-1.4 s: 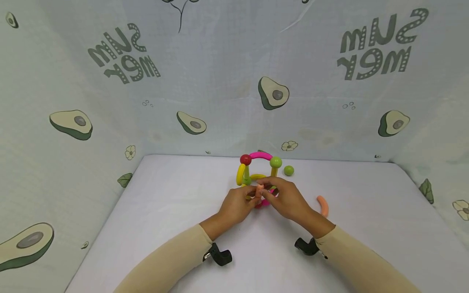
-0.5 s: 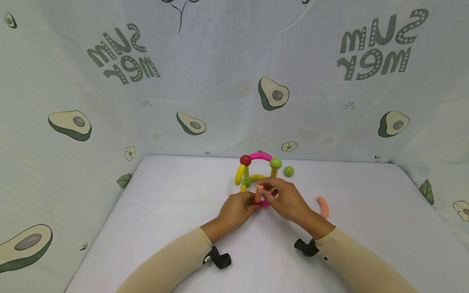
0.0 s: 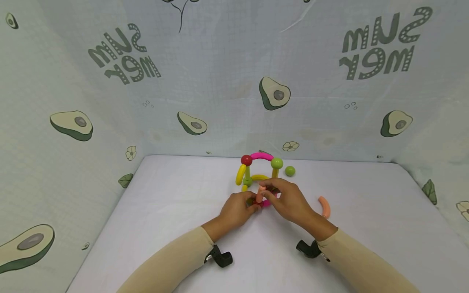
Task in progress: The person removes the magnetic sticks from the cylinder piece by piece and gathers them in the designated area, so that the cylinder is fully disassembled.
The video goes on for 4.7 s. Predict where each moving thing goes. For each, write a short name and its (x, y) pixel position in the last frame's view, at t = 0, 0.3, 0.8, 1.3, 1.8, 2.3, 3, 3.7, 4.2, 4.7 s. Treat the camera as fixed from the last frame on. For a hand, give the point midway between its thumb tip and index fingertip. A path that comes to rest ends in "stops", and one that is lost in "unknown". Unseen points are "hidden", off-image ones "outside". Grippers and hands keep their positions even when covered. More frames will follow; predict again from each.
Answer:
straight peach magnetic stick: (260, 195) (260, 195) (260, 194) (261, 194) (262, 195) (268, 190) (279, 193) (288, 192) (301, 192) (315, 194)
right hand: (269, 191) (269, 192) (270, 191) (270, 192) (273, 190) (281, 185) (297, 193) (312, 196) (323, 195) (338, 195)

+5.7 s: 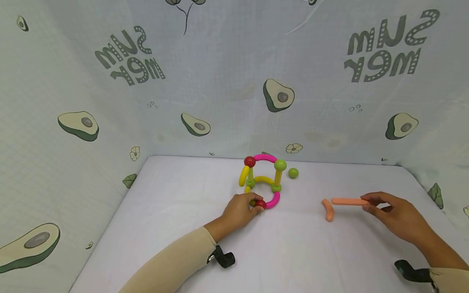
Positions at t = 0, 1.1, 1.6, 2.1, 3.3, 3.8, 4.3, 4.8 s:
straight peach magnetic stick: (350, 202) (365, 212) stops
curved yellow magnetic stick: (243, 176) (243, 176) (243, 176) (243, 176) (243, 176) (244, 176) (244, 177) (250, 185)
left hand: (272, 207) (273, 207) (273, 207) (271, 206) (251, 196) (254, 193) (255, 195) (256, 198)
right hand: (372, 205) (391, 213) (388, 214) (376, 203) (298, 200) (285, 202) stops

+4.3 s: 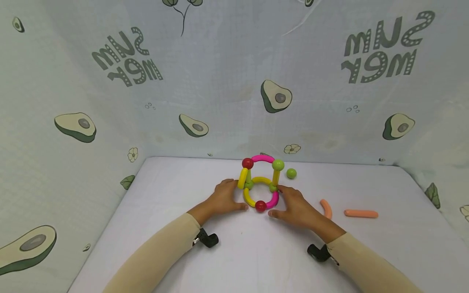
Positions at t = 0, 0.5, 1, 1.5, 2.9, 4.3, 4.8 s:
curved yellow magnetic stick: (243, 177) (248, 186) (250, 188) (255, 191) (273, 194) (271, 199) (270, 201)
curved pink magnetic stick: (263, 158) (260, 160) (259, 160) (257, 163) (252, 170) stops
red magnetic ball: (248, 164) (248, 170) (248, 172) (250, 177) (260, 185) stops
left hand: (253, 195) (255, 199) (255, 199) (255, 202) (259, 214) (271, 188) (270, 188)

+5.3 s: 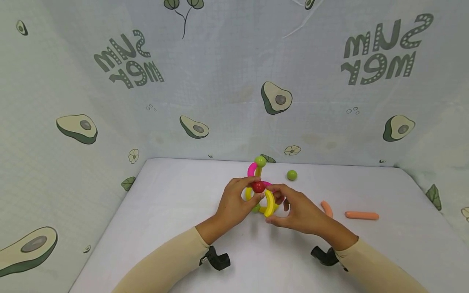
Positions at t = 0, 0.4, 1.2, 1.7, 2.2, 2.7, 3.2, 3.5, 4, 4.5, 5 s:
curved yellow magnetic stick: (270, 203) (283, 202) (304, 207) (313, 208) (319, 209) (320, 211) (321, 210) (321, 215) (321, 215) (321, 215) hidden
left hand: (271, 189) (271, 189) (270, 189) (269, 190) (269, 190) (269, 190) (269, 190) (269, 190) (263, 186) (256, 178) (262, 177)
right hand: (277, 207) (290, 206) (311, 211) (320, 211) (325, 213) (327, 215) (328, 215) (322, 212) (304, 204) (283, 184) (268, 173)

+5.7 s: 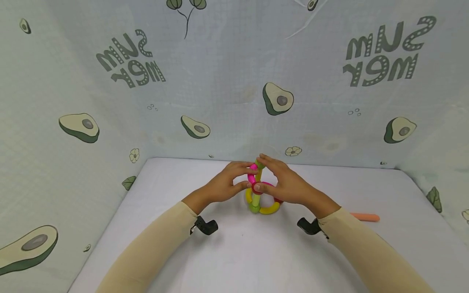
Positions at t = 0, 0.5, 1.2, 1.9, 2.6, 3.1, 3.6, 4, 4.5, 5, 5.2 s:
curved pink magnetic stick: (252, 174) (251, 174) (249, 175) (241, 179) (224, 190) (212, 194) (203, 195) (198, 198) stops
left hand: (263, 181) (262, 183) (261, 183) (253, 180) (234, 192) (223, 196) (212, 199) (207, 201) stops

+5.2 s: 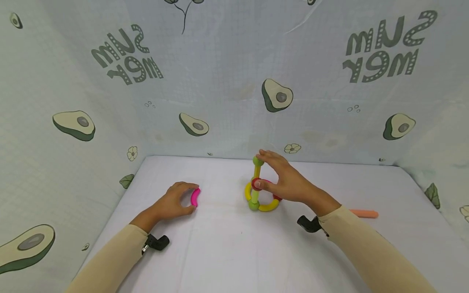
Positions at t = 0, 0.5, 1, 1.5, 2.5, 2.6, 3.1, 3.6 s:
red magnetic ball: (256, 183) (256, 183) (256, 183) (257, 185) (257, 184) (257, 184) (260, 181) (269, 178)
left hand: (205, 199) (216, 195) (241, 198) (260, 197) (267, 195) stops
right hand: (264, 171) (266, 183) (264, 190) (264, 190) (265, 188) (265, 188) (267, 185) (276, 181)

